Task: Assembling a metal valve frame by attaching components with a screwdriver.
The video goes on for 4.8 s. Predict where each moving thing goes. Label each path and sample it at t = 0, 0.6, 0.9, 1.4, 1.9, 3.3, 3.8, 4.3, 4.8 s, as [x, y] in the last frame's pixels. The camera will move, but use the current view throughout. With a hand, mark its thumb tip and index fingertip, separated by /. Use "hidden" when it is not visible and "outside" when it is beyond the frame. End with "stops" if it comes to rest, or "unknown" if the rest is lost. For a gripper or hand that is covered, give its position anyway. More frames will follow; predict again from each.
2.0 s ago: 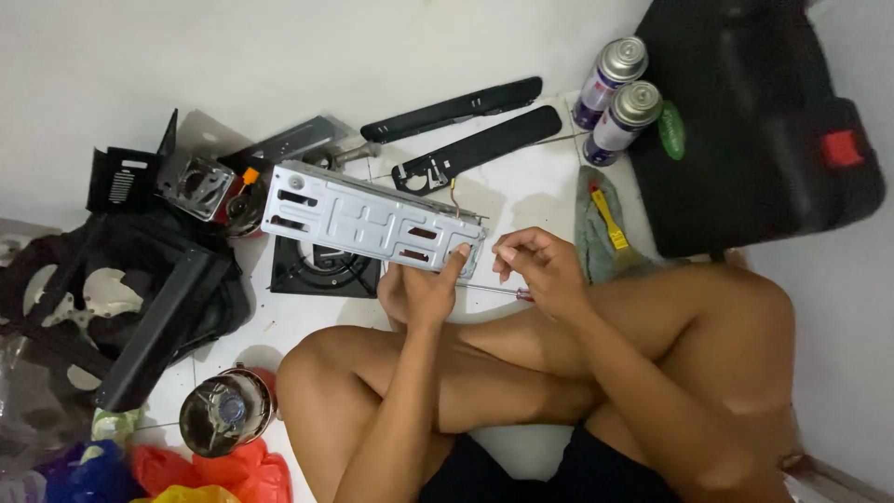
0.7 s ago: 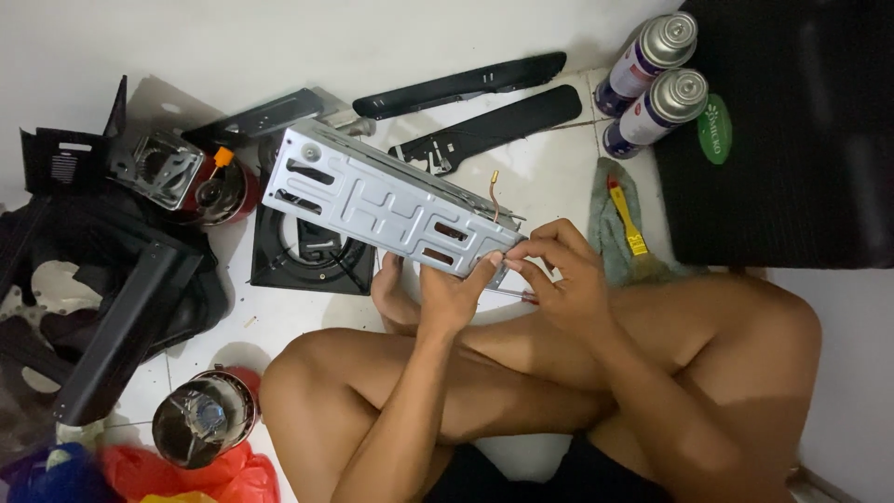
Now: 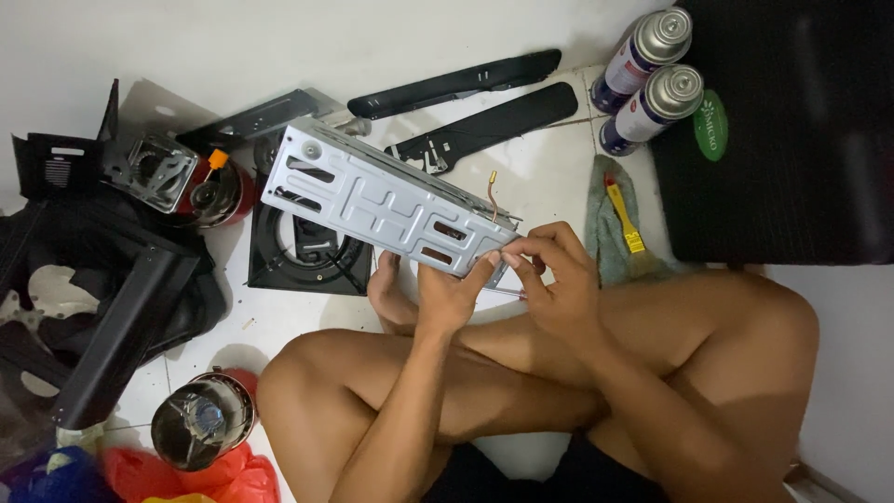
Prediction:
small metal screw: [501, 251] [502, 248] [497, 250] [498, 250] [500, 247] [515, 237] [490, 246] stops
left hand: [492, 265]/[470, 232] [492, 265]/[470, 237] [492, 263]/[467, 231] [489, 256]/[462, 225] [493, 261]/[467, 230] [485, 251]/[456, 224] [482, 251]/[459, 225] stops
right hand: [510, 253]/[506, 250] [507, 244]/[508, 242] [505, 248]/[503, 246] [505, 247]/[504, 251] [506, 244]/[507, 247] [524, 230]/[528, 239] [496, 248]/[494, 240] [496, 248]/[488, 240] [504, 248]/[503, 220]

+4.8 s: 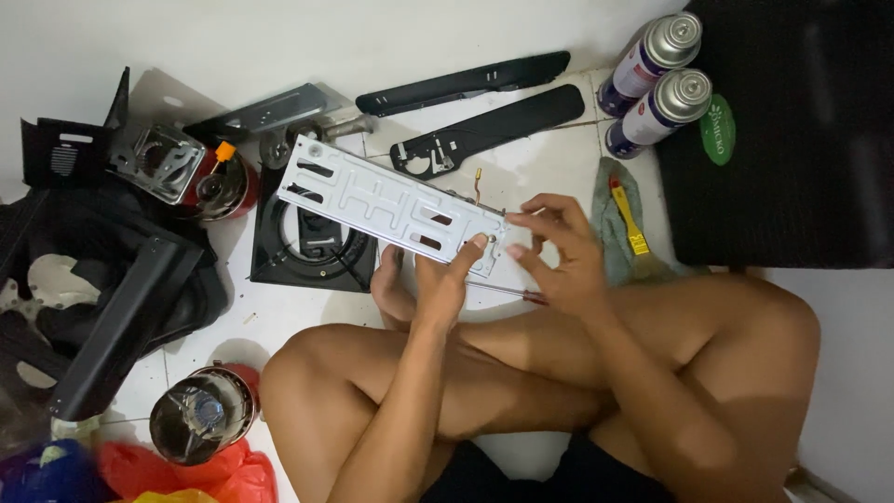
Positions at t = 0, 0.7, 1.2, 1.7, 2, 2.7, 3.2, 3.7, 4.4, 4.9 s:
silver slotted metal frame: [390, 204] [366, 208] [377, 209] [393, 199] [390, 197] [385, 199] [387, 198] [389, 192] [387, 193] [381, 194]
red-handled screwdriver: [520, 293] [514, 297] [566, 245] [601, 267] [604, 290] [599, 293] [589, 291] [573, 308] [570, 306] [561, 305]
left hand: [480, 244]/[457, 218] [461, 222]/[432, 210] [464, 222]/[437, 213] [477, 229]/[452, 215] [476, 228]/[452, 212] [474, 229]/[447, 208] [476, 231]/[446, 208] [479, 236]/[460, 216] [479, 236]/[458, 218] [473, 235]/[448, 215]
right hand: [508, 242]/[508, 213] [540, 294]/[542, 292] [588, 212]/[586, 203] [654, 248]/[646, 218] [622, 265]/[622, 239] [611, 269]/[606, 247] [608, 273]/[606, 247] [564, 279]/[575, 262] [556, 293]/[594, 273] [566, 287]/[572, 262]

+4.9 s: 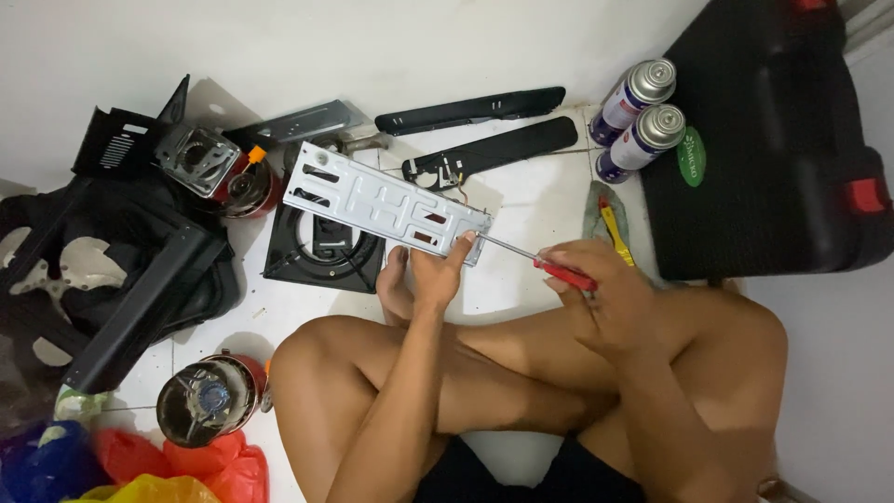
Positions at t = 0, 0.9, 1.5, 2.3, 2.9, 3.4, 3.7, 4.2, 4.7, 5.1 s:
silver slotted metal frame: [387, 204] [400, 200] [399, 200] [402, 195] [400, 196] [390, 194] [390, 195] [388, 193] [386, 200] [390, 202]
red-handled screwdriver: [538, 260] [542, 263] [544, 270] [551, 268] [543, 268] [548, 261] [550, 263] [546, 283] [548, 306] [551, 296]
right hand: [550, 279]/[555, 255] [544, 290]/[549, 270] [554, 285]/[559, 264] [548, 274]/[562, 266] [544, 273]/[565, 269] [565, 283]/[565, 261] [564, 284]/[577, 265] [566, 307]/[567, 304] [577, 312]/[550, 338] [562, 317]/[567, 311]

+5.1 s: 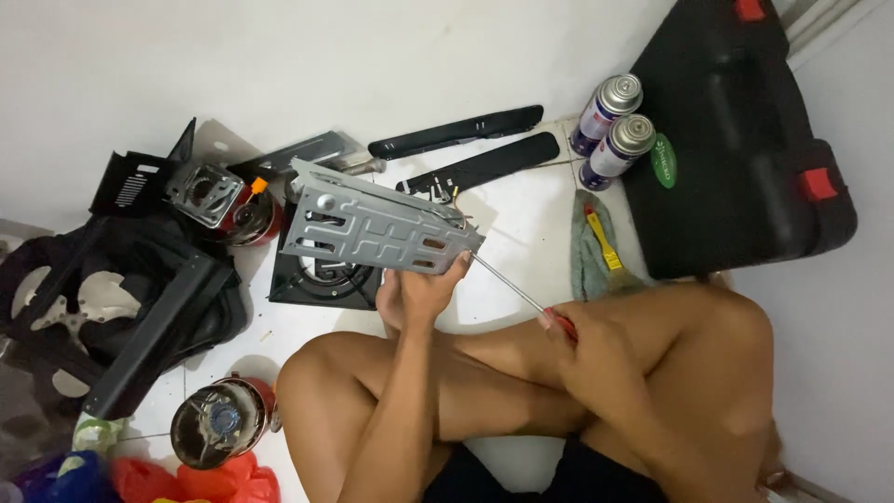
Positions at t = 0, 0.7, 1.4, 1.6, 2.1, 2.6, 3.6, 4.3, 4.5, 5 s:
silver slotted metal frame: [379, 226] [372, 220] [370, 224] [373, 221] [380, 222] [360, 221] [359, 241] [356, 240] [367, 257] [367, 257]
red-handled screwdriver: [535, 305] [526, 307] [525, 306] [525, 310] [526, 310] [513, 302] [535, 296] [527, 308] stops
left hand: [462, 257]/[434, 242] [462, 259]/[439, 242] [463, 261]/[437, 244] [464, 264]/[438, 244] [462, 264]/[446, 246] [447, 258]/[427, 245] [444, 250]/[419, 241] [453, 262]/[424, 245] [461, 259]/[443, 258] [462, 272]/[429, 251]
right hand: [546, 324]/[552, 318] [539, 313]/[525, 335] [527, 325]/[530, 328] [527, 327]/[526, 335] [528, 325]/[529, 327] [520, 310]/[515, 318] [549, 329]/[540, 303] [538, 332]/[528, 316] [539, 335]/[546, 317] [542, 324]/[532, 329]

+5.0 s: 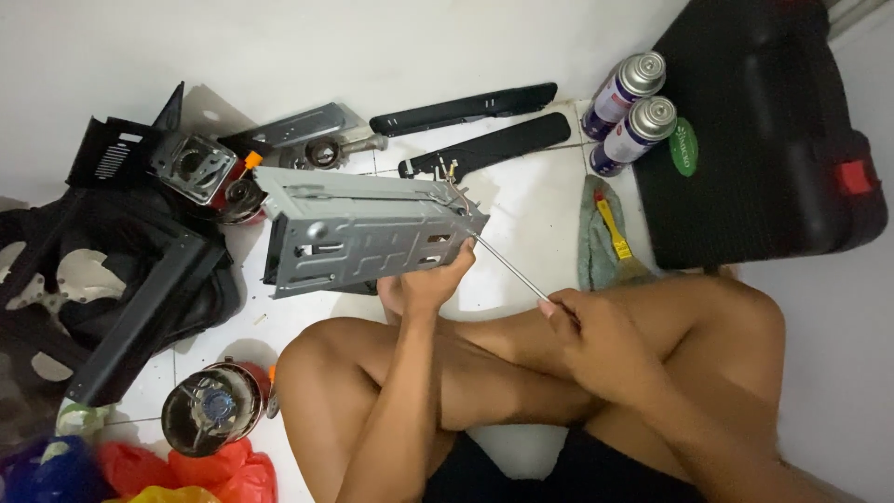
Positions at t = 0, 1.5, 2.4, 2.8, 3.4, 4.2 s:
silver slotted metal frame: [370, 235] [372, 210] [379, 202] [368, 208] [412, 211] [421, 231]
red-handled screwdriver: [541, 295] [536, 292] [538, 291] [540, 259] [553, 262] [553, 262]
left hand: [468, 253]/[435, 231] [463, 254]/[435, 229] [464, 243]/[431, 219] [455, 233]/[428, 210] [490, 251]/[475, 229] [478, 268]/[471, 245]
right hand: [555, 309]/[543, 315] [549, 292]/[535, 324] [547, 288]/[533, 316] [547, 262]/[545, 257] [497, 304]/[530, 223] [496, 295]/[531, 242]

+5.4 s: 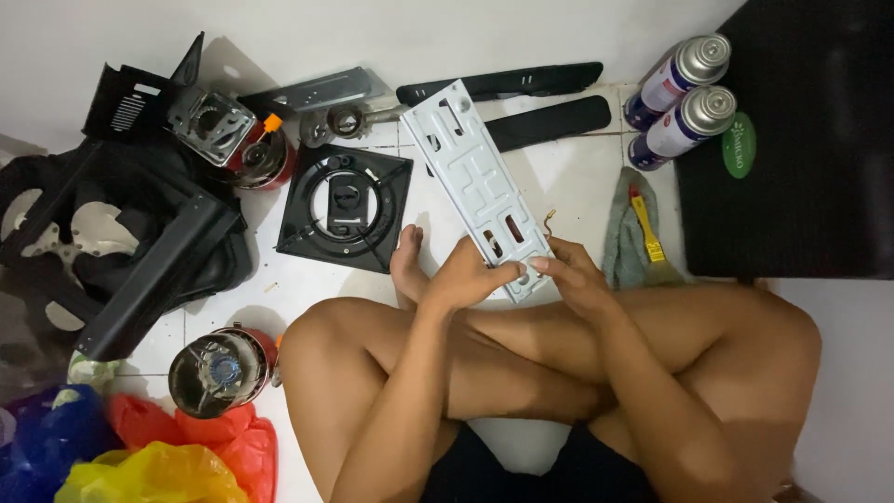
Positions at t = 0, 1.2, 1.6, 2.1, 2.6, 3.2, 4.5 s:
silver slotted metal frame: [479, 191] [402, 161] [414, 167] [420, 173] [424, 177] [449, 186] [451, 193]
small metal screw: hidden hidden hidden hidden [555, 245] [536, 245] [532, 249]
left hand: [513, 267]/[518, 256] [487, 214]/[487, 195] [494, 217]/[494, 192] [508, 226]/[501, 190] [506, 231]/[493, 200] [528, 267]/[517, 229] [517, 262]/[514, 237]
right hand: [537, 259]/[523, 247] [335, 247]/[350, 244] [333, 244]/[343, 243] [337, 255]/[338, 255] [557, 236]/[560, 239] [539, 246]/[540, 237] [534, 252]/[549, 246]

